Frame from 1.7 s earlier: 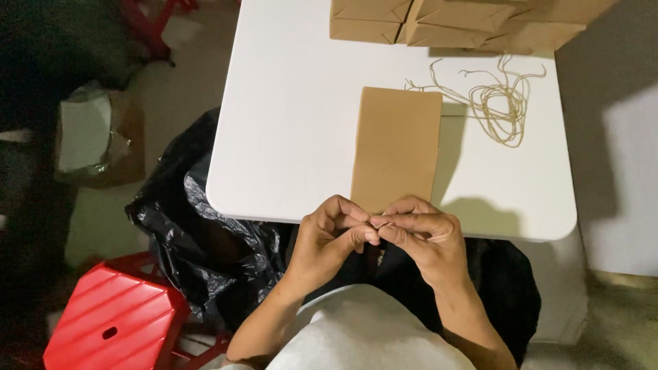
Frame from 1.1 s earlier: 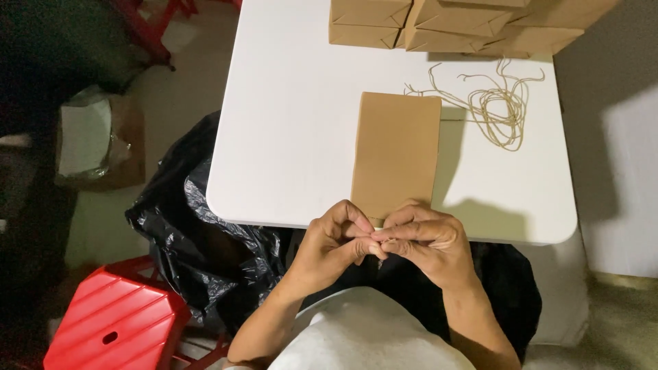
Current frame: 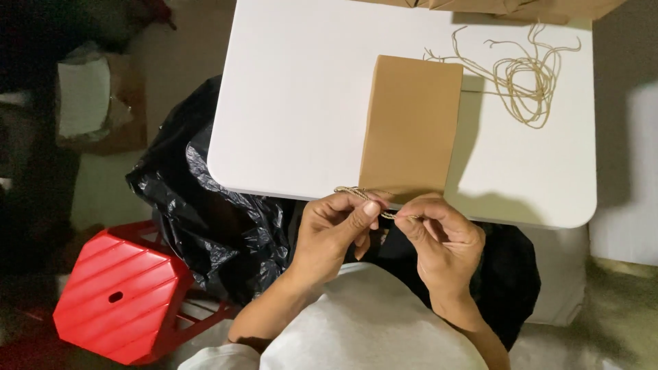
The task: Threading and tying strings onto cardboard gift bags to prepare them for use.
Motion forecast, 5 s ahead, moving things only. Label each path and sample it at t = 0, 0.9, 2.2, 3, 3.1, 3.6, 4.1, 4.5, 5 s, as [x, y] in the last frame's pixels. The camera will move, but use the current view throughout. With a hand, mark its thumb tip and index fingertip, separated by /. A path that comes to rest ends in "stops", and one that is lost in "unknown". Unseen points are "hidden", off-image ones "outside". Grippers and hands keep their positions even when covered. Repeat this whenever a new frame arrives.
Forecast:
knotted twine string: [374, 203] [381, 214] [401, 212] stops
left hand: [377, 201]/[381, 212] [378, 228]/[383, 226] [401, 223]/[399, 231] [405, 214]/[404, 224] [403, 215]/[404, 220] [400, 213]/[400, 213] [390, 208]/[385, 195] [392, 208]/[369, 195] [396, 204]/[378, 186]
right hand: [396, 216]/[403, 215] [389, 224]/[395, 223] [402, 214]/[408, 209] [402, 209]/[404, 208] [403, 210]/[406, 211] [406, 210]/[404, 204] [407, 202]/[403, 202] [406, 202]/[403, 201] [401, 201]/[399, 199]

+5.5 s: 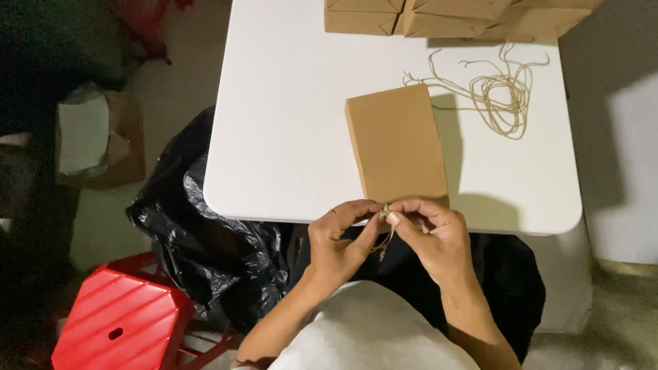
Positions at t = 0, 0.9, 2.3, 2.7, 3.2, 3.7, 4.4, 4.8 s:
brown paper gift bag with window: [398, 148] [398, 148] [396, 153] [396, 152] [396, 152] [397, 149] [395, 156] [410, 157]
knotted twine string: [386, 220] [383, 214] [391, 222] [387, 221] [387, 222] [389, 220] [398, 237] [423, 260]
left hand: [384, 215]/[383, 210] [381, 213]/[380, 212] [389, 230]/[380, 230] [385, 230]/[382, 223] [377, 220]/[377, 220] [379, 220]/[383, 219] [364, 244]/[385, 215] [403, 214]/[423, 213]
right hand: [388, 216]/[391, 209] [390, 216]/[391, 207] [401, 213]/[396, 214] [401, 214]/[399, 214] [401, 215]/[399, 217] [387, 229]/[385, 209] [403, 231]/[403, 218] [408, 295]/[425, 288]

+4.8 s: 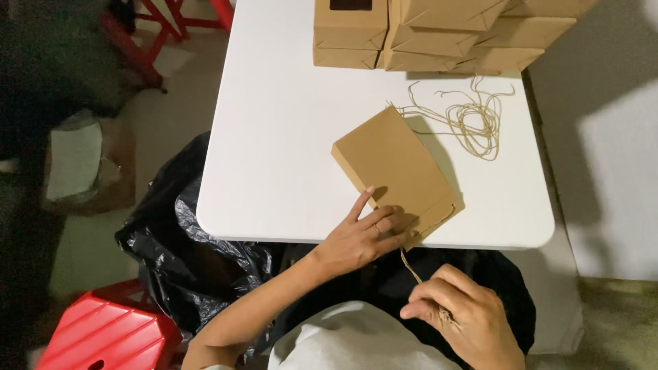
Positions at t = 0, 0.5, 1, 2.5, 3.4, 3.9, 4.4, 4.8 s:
brown paper gift bag with window: [398, 177] [396, 178] [358, 274] [353, 260] [359, 266] [357, 266] [357, 265] [362, 262]
knotted twine string: [413, 272] [406, 289] hidden [383, 231] [388, 237] [376, 229] [377, 221] [375, 216]
left hand: [393, 230]/[412, 228] [401, 234]/[420, 227] [388, 333]/[399, 325] [345, 217]/[347, 210] [344, 217]/[348, 213] [350, 218]/[352, 216] [351, 215]/[353, 214] [353, 214]/[356, 211]
right hand: [401, 307]/[417, 300] [413, 314]/[414, 313] unknown

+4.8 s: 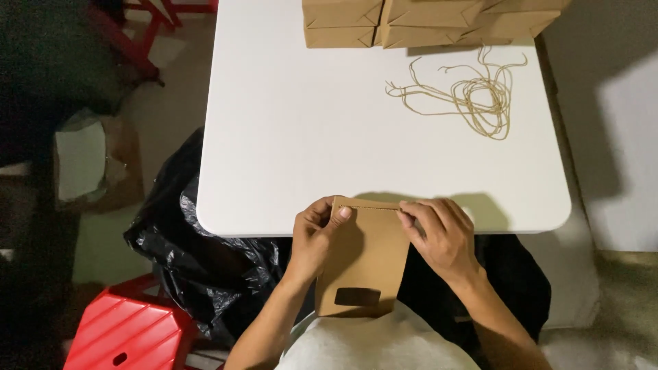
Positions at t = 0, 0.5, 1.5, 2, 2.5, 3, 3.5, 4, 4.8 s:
brown paper gift bag with window: [364, 257] [368, 246] [299, 130] outside outside outside outside outside hidden
knotted twine string: [376, 208] [388, 210] [317, 202] outside outside outside outside outside hidden
left hand: [352, 207]/[356, 204] [349, 221]/[341, 178] [285, 187]/[276, 165] outside outside outside outside [304, 198]/[297, 158] [263, 256]/[257, 252]
right hand: [398, 209]/[403, 207] [424, 233]/[421, 218] [423, 219]/[423, 207] [468, 187]/[459, 181] [471, 192]/[460, 184] [466, 194]/[459, 190] [472, 196]/[460, 190] [473, 191]/[460, 187] [437, 240]/[451, 225]

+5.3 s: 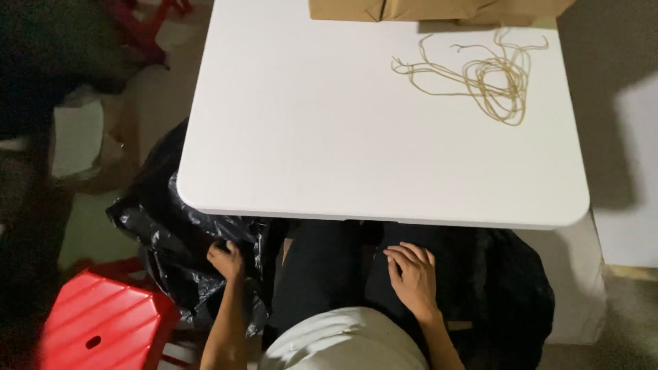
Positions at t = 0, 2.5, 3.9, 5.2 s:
brown paper gift bag with window: hidden hidden [45, 232] [374, 177]
left hand: [228, 241]/[216, 239] [344, 262]/[315, 199] outside/[87, 332] [370, 290]/[364, 284]
right hand: [390, 258]/[385, 252] [369, 253]/[364, 249] [303, 293]/[296, 272] [552, 42]/[533, 55]

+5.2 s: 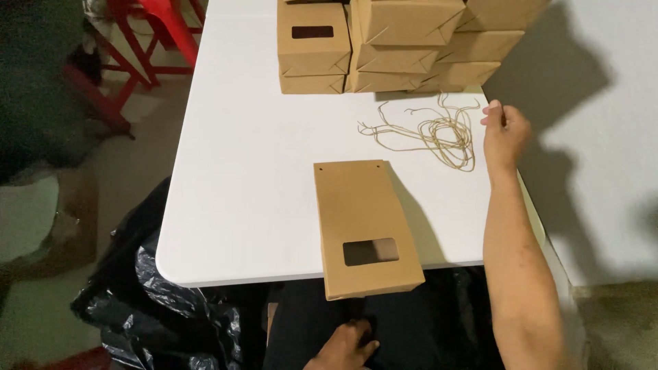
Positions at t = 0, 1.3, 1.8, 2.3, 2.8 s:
long twine strand: hidden hidden [389, 132] [351, 98] [308, 98]
left hand: [378, 344]/[371, 338] [381, 130]/[387, 107] [369, 137]/[374, 138] [270, 80]/[278, 87] [179, 74]/[189, 89]
right hand: [497, 104]/[484, 113] [424, 126]/[424, 126] [412, 133]/[411, 133] [431, 120]/[432, 119] [426, 119]/[424, 120]

